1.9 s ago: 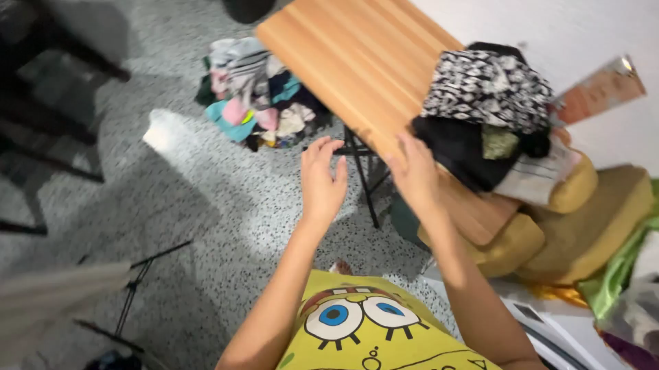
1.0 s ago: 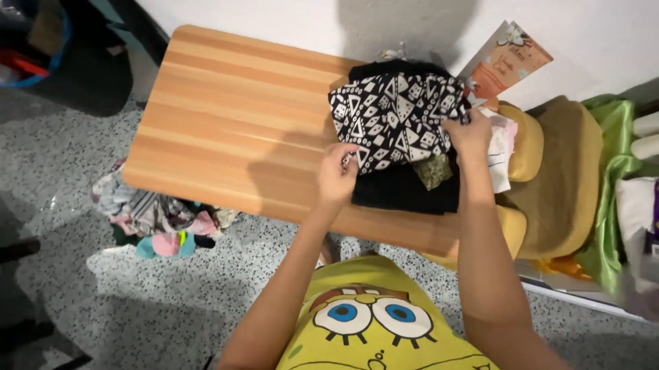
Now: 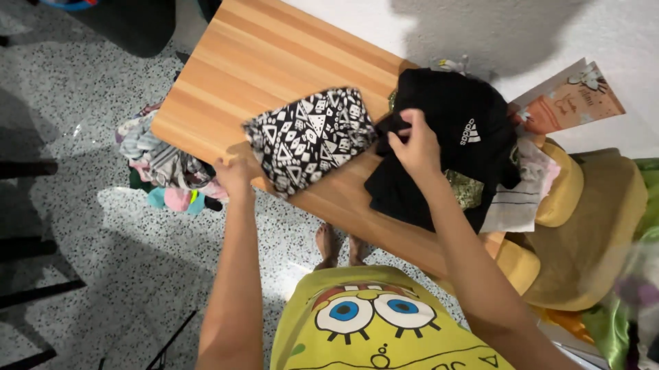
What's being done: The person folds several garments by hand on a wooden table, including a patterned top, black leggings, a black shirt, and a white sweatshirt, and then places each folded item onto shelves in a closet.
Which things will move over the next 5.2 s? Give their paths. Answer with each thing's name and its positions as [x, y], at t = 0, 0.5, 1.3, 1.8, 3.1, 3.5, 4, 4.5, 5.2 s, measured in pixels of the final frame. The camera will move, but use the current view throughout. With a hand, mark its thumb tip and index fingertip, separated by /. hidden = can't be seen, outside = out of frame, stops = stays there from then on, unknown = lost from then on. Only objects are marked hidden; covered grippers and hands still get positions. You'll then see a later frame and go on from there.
black and white patterned top: [311, 139] [311, 139] [311, 139] hidden [311, 133] [290, 178] [178, 326] outside outside
black Adidas shirt with green snakeskin sleeves: [453, 131] [452, 128] [424, 118] [342, 153] [429, 143] stops
left hand: [243, 153]/[223, 151] [412, 120]/[401, 118] [399, 85]/[397, 64] [314, 138]/[332, 100] [282, 154]/[278, 148] [269, 210]/[265, 203] outside outside outside
right hand: [389, 133]/[404, 115] [448, 146]/[449, 134] [462, 140]/[471, 129] [391, 132]/[391, 67] [383, 146]/[379, 151] [313, 147]/[306, 148] [204, 281]/[189, 272] outside outside

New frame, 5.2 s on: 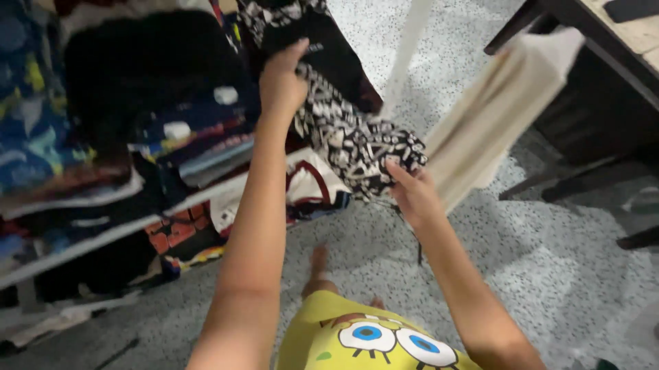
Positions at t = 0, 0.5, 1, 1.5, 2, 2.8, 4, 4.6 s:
black and white patterned top: [353, 141] [330, 60] [301, 47] [301, 47] hidden hidden hidden hidden
left hand: [299, 71]/[307, 38] [309, 10]/outside [351, 80]/[358, 62] [510, 261]/[530, 254] outside outside outside outside
right hand: [391, 162]/[391, 152] [330, 76]/[340, 77] [365, 113]/[375, 108] [513, 300]/[518, 291] outside outside outside outside

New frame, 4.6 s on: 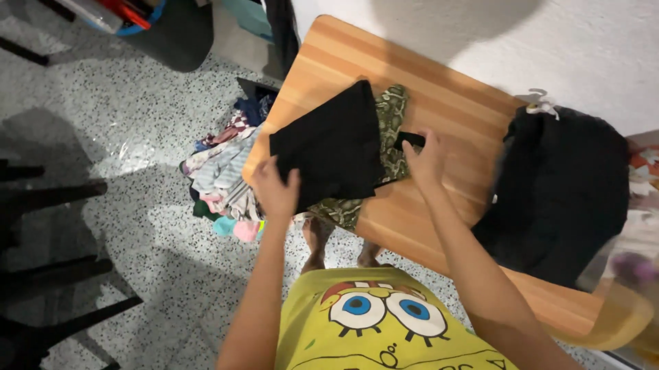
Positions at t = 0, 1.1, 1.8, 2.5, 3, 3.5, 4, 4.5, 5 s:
black Adidas shirt with green snakeskin sleeves: [338, 152] [353, 154] [379, 154] [373, 155] [375, 150] [376, 150] [371, 149] stops
left hand: [297, 171]/[276, 156] [342, 155]/[342, 139] [310, 166]/[307, 144] [263, 165]/[248, 170] [253, 130]/[248, 126] [256, 111]/[232, 85] [256, 144]/[244, 136] [292, 136]/[295, 124] [307, 132]/[309, 117]
right hand: [403, 143]/[417, 132] [394, 144]/[406, 138] [404, 179]/[422, 166] [421, 172]/[435, 164] [438, 173]/[449, 164] [445, 174]/[458, 164] [436, 176]/[447, 170] [424, 167]/[428, 152] [441, 169]/[453, 173]

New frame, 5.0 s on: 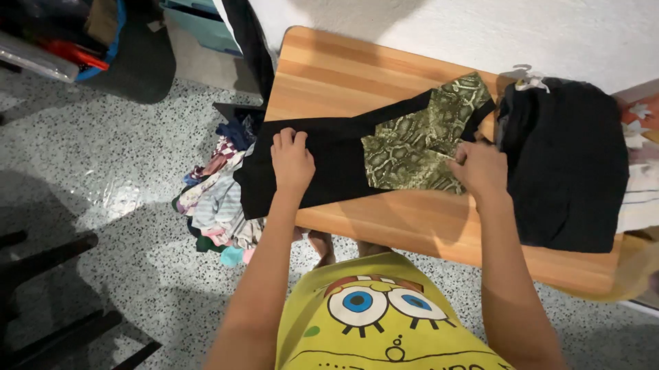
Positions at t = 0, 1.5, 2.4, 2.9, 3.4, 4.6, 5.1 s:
black Adidas shirt with green snakeskin sleeves: [371, 154] [364, 151] [361, 147] [364, 148] [371, 147] [365, 146] [357, 152]
left hand: [305, 151]/[305, 136] [320, 139]/[319, 125] [238, 134]/[239, 118] [242, 155]/[233, 158] [341, 145]/[340, 128] [255, 155]/[252, 145] [245, 161]/[241, 153]
right hand: [447, 162]/[460, 164] [362, 140]/[358, 128] [374, 135]/[370, 127] [416, 138]/[422, 120] [459, 161]/[465, 145] [443, 119]/[451, 122] [442, 140]/[444, 143]

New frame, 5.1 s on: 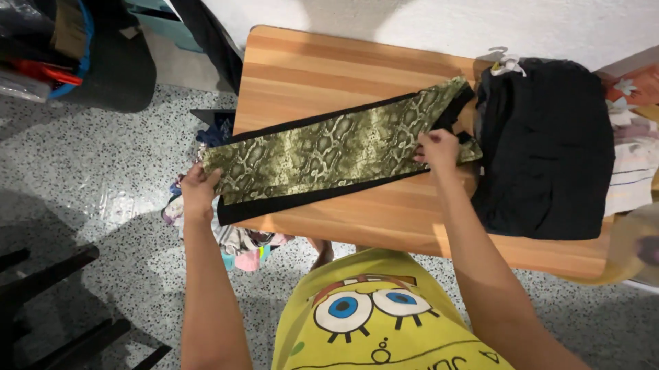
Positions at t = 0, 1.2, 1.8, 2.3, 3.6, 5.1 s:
black Adidas shirt with green snakeskin sleeves: [335, 152] [312, 157] [331, 154] [355, 148] [252, 201] outside
left hand: [221, 171]/[216, 164] [190, 186]/[172, 174] [288, 144]/[284, 119] [309, 149]/[309, 137] [228, 203]/[246, 180] outside
right hand: [423, 133]/[425, 136] [460, 156]/[467, 153] [400, 133]/[387, 137] [399, 139]/[409, 120] [293, 189]/[287, 165] outside

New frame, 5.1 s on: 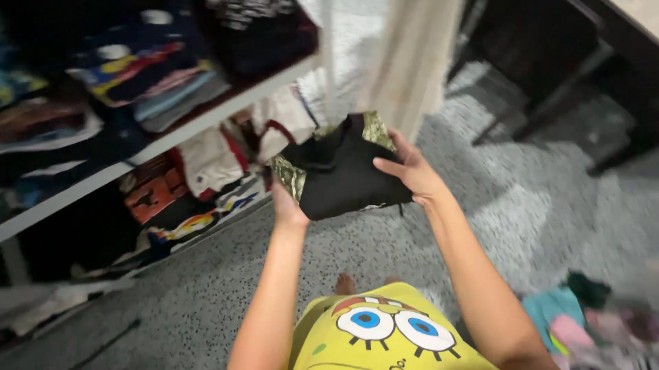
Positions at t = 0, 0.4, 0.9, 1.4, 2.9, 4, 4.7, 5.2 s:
black Adidas shirt with green snakeskin sleeves: [342, 173] [275, 62] outside outside outside hidden hidden hidden
left hand: [279, 159]/[306, 147] [244, 67]/[234, 52] outside outside [414, 77]/[427, 64] outside outside outside
right hand: [376, 165]/[381, 131] [308, 56]/[311, 15] outside outside [422, 101]/[441, 80] outside outside outside

